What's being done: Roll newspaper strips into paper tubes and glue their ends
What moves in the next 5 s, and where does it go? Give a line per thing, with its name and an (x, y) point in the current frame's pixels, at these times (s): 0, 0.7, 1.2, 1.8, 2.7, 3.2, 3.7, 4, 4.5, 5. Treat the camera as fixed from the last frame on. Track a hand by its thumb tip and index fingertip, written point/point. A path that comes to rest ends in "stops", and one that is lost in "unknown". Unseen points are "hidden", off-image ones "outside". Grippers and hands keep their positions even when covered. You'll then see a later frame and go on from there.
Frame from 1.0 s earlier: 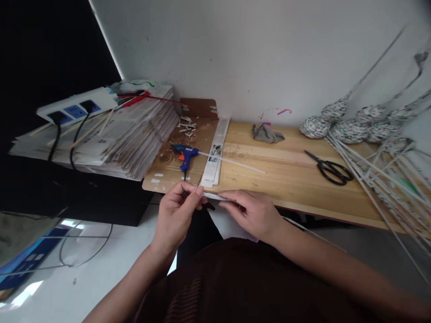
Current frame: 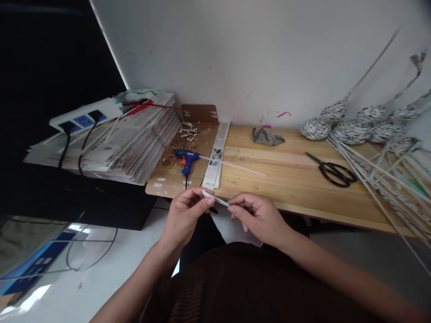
rolled newspaper tube: (223, 203) (223, 205) (224, 207) (226, 203) (248, 206) (421, 190) hidden hidden hidden hidden
left hand: (213, 200)/(211, 194) (213, 201)/(213, 190) (218, 202)/(216, 197) (227, 203)/(226, 201) (208, 186)/(203, 186) (218, 193)/(215, 190) (215, 193)/(210, 188) (212, 188)/(214, 190) (199, 173)/(195, 173) (181, 172)/(179, 166)
right hand: (229, 208)/(227, 208) (230, 208)/(227, 209) (230, 214)/(226, 216) (233, 209)/(229, 212) (262, 218)/(253, 221) (418, 188)/(401, 187) (358, 155)/(358, 156) (314, 163)/(311, 163) (256, 168)/(254, 172) (228, 171)/(223, 165)

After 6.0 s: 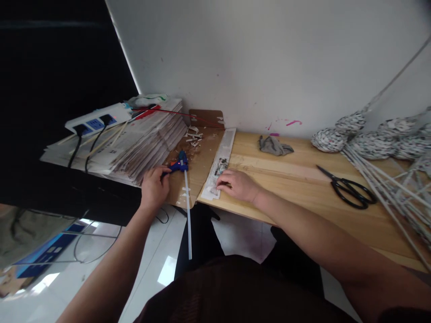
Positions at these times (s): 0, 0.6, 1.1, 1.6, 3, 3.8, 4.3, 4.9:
newspaper strip with a photo: (221, 167) (234, 159) (242, 160) (251, 161) (266, 211) (276, 208) (276, 203) (267, 205)
left hand: (168, 175)/(171, 171) (200, 187)/(201, 184) (249, 175)/(247, 158) (281, 197)/(278, 178) (251, 257)/(249, 248) (279, 154)/(270, 168) (265, 145)/(269, 146) (253, 140)/(262, 145)
right hand: (217, 187)/(217, 187) (248, 162)/(250, 163) (265, 165)/(263, 167) (281, 153)/(279, 157) (291, 148)/(281, 153) (279, 164)/(268, 174) (280, 152)/(281, 146) (271, 153)/(274, 158)

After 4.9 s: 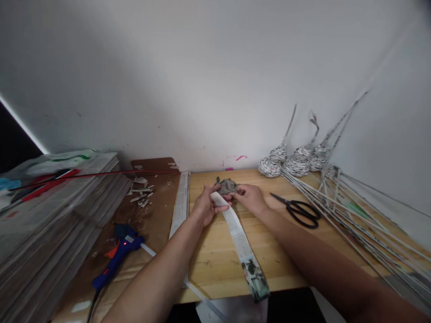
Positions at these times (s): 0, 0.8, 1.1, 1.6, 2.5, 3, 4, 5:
newspaper strip with a photo: (245, 254) (237, 253) (237, 249) (235, 244) (239, 252) (243, 254) (237, 253) (233, 252)
crumpled grey cloth: (227, 187) (229, 193) (232, 182) (231, 174) stops
left hand: (210, 185)/(221, 186) (223, 189)/(218, 192) (215, 186)/(218, 182) (221, 186)/(222, 184) (227, 193)/(228, 192) (234, 200)/(235, 197) (232, 197)/(234, 198) (233, 197)/(233, 202)
right hand: (231, 193)/(235, 197) (232, 188)/(235, 195) (237, 176)/(238, 179) (234, 183)/(233, 180) (233, 192)/(229, 193) (231, 194)/(227, 195) (233, 196)/(229, 201) (233, 197)/(227, 201)

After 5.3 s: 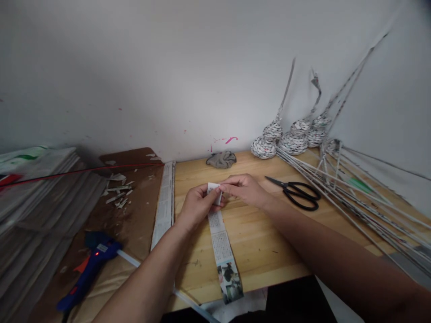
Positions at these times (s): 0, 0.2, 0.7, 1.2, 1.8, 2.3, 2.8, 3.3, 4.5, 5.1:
newspaper strip with a photo: (224, 249) (221, 250) (221, 250) (222, 252) (221, 252) (221, 253) (215, 251) stops
right hand: (220, 188)/(216, 192) (220, 188)/(216, 192) (221, 183)/(221, 191) (219, 183)/(222, 189) (220, 188)/(218, 193) (220, 184)/(218, 189) (221, 183)/(219, 189) (220, 182)/(224, 190) (220, 183)/(222, 190) (222, 178)/(224, 187)

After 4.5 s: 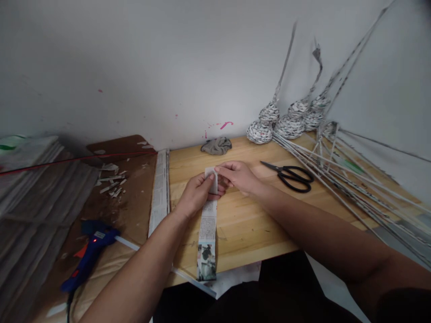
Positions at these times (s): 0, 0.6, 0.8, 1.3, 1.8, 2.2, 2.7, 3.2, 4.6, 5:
left hand: (219, 174)/(223, 181) (217, 172)/(219, 178) (216, 171)/(219, 180) (219, 175)/(219, 181) (217, 174)/(220, 181) (217, 175)/(219, 181) (222, 183)/(223, 185) (223, 177)/(225, 185) (222, 177)/(224, 182) (219, 174)/(224, 183)

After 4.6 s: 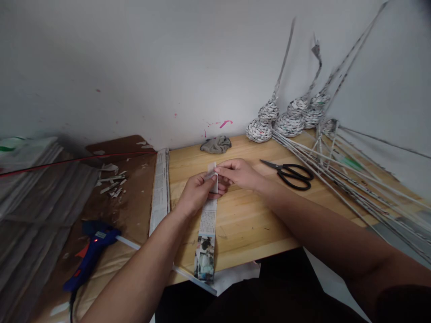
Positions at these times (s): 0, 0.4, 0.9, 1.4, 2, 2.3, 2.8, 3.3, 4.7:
left hand: (221, 175)/(224, 181) (219, 173)/(224, 182) (218, 172)/(224, 181) (211, 171)/(219, 175) (215, 170)/(220, 178) (215, 170)/(220, 179) (218, 172)/(221, 177) (222, 177)/(227, 182) (222, 179)/(223, 176)
right hand: (214, 169)/(219, 179) (214, 168)/(220, 179) (212, 168)/(217, 176) (216, 150)/(218, 150) (216, 173)/(214, 177) (215, 174)/(211, 175) (213, 172)/(214, 174) (212, 170)/(218, 177) (211, 175)/(218, 179)

